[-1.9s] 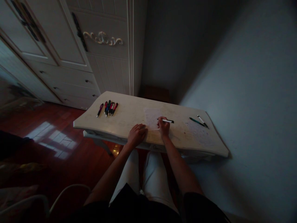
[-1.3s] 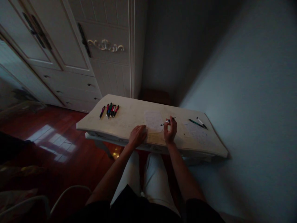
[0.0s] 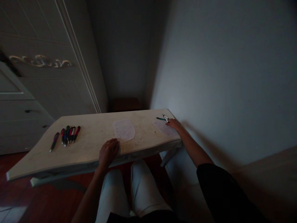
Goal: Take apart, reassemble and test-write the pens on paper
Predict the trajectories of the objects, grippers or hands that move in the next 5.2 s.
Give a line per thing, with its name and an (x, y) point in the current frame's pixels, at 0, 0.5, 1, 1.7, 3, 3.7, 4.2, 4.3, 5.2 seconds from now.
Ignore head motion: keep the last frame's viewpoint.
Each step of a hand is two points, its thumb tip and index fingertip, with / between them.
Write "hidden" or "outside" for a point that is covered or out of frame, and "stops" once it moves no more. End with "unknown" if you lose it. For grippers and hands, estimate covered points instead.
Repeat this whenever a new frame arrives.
blue pen (barrel): (65, 138) (65, 138) (65, 138) (54, 146) (131, 134) (112, 138) (108, 139) stops
left hand: (118, 144)/(119, 142) (114, 142)/(114, 139) (68, 147)/(67, 144) (54, 151)/(57, 152) (130, 135)/(128, 133) (112, 137)/(110, 134) (106, 144)/(105, 140) (105, 143)/(105, 142) (105, 142)/(104, 152)
right hand: (165, 124)/(168, 125) (164, 123)/(164, 124) (158, 138)/(157, 139) (158, 139)/(158, 139) (137, 145)/(137, 148) (123, 136)/(124, 141) (120, 132)/(124, 139) (120, 133)/(124, 139) (119, 135)/(119, 138)

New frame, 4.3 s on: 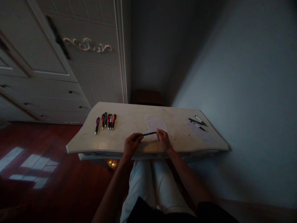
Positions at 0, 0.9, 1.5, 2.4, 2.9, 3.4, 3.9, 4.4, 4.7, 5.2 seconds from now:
blue pen (barrel): (147, 134) (148, 135) (147, 133) (146, 132) (155, 130) (153, 133) (154, 135) (153, 134) (154, 133) (152, 135)
left hand: (143, 137)/(142, 135) (143, 135)/(140, 145) (142, 135)/(142, 137) (138, 135)/(139, 133) (150, 133)/(148, 131) (149, 135)/(148, 132) (150, 134)/(148, 135) (146, 132)/(145, 136) (147, 131)/(146, 136) (148, 132)/(146, 133)
right hand: (157, 129)/(159, 136) (157, 131)/(154, 134) (158, 130)/(154, 132) (159, 136)/(156, 134) (163, 137)/(162, 129) (159, 137)/(159, 136) (161, 137)/(161, 138) (160, 135)/(160, 136) (160, 134)/(161, 134) (157, 137)/(158, 138)

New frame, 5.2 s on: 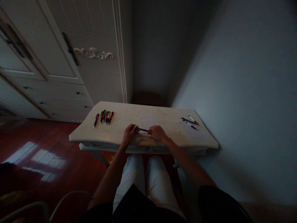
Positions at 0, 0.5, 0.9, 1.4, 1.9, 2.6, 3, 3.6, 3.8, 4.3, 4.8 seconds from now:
blue pen (barrel): (142, 129) (137, 129) (134, 129) (135, 128) (131, 125) (129, 124) (128, 125) (129, 126) stops
left hand: (137, 126)/(136, 128) (135, 128)/(134, 124) (133, 125)/(130, 129) (136, 129)/(135, 123) (138, 131)/(136, 128) stops
right hand: (148, 132)/(149, 133) (144, 135)/(145, 138) (142, 133)/(141, 135) (143, 134)/(143, 136) (140, 133)/(140, 137) (138, 131)/(139, 131) (142, 126)/(140, 133) (144, 125)/(142, 131) (142, 127)/(142, 131) (141, 131)/(143, 130) (159, 127)/(157, 126)

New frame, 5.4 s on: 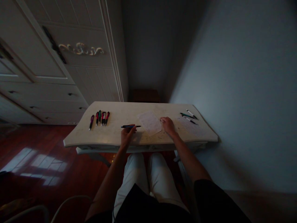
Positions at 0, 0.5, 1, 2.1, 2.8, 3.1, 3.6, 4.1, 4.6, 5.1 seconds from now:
blue pen (barrel): (129, 126) (130, 127) (132, 129) (141, 130) stops
left hand: (136, 126)/(135, 126) (137, 129)/(133, 127) (137, 130)/(133, 126) (137, 127)/(137, 135) (137, 128)/(137, 134) (137, 129)/(137, 125) (134, 126)/(137, 133) (140, 131)/(139, 131) (138, 128)/(138, 127) (137, 127)/(137, 135)
right hand: (163, 121)/(160, 119) (143, 129)/(142, 128) (143, 127)/(144, 129) (148, 129)/(148, 129) (150, 129)/(150, 129) (151, 129)/(151, 130) stops

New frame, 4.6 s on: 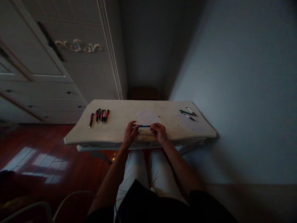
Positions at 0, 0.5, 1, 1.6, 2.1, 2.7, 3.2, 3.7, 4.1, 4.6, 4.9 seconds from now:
blue pen (barrel): (143, 126) (143, 127) (142, 126) (141, 128) (139, 123) (138, 124) (137, 125) (136, 123) (137, 125) stops
black pen grip section: hidden hidden hidden (151, 127) (155, 123) (158, 122) (160, 123) (160, 124) (163, 123) (164, 123) (166, 121)
thin ink refill: hidden hidden hidden (148, 127) (148, 123) (152, 122) (154, 123) stops
left hand: (138, 125)/(138, 124) (137, 124)/(137, 132) (141, 128)/(138, 122) (136, 124)/(136, 133) (135, 123)/(135, 125) (137, 126)/(136, 123) (135, 126)/(136, 122) (134, 125)/(134, 122) (135, 129)/(138, 125) stops
right hand: (151, 126)/(151, 126) (152, 126)/(153, 126) (154, 126)/(154, 126) (154, 126)/(155, 127) (157, 124)/(158, 124) (160, 122)/(160, 122) (161, 123)/(161, 123) (162, 124)/(162, 124) (164, 124)/(164, 124) (165, 124)/(165, 123) (167, 121)/(166, 121)

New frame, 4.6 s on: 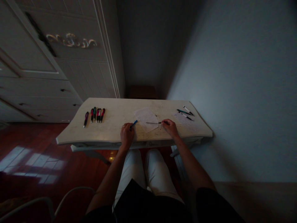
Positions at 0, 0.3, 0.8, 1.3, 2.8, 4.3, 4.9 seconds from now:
black pen grip section: (161, 123) (163, 121) (164, 116) (164, 117) (161, 116) stops
left hand: (132, 128)/(134, 124) (132, 128)/(134, 125) (132, 128)/(134, 125) (132, 128)/(134, 125) (147, 127)/(148, 123) (145, 127)/(145, 128) (138, 127)/(135, 134)
right hand: (162, 123)/(162, 123) (164, 121)/(163, 120) (162, 118)/(161, 118) (162, 120)/(161, 119) (155, 124)/(155, 125) (163, 122)/(162, 122) (174, 119)/(173, 126)

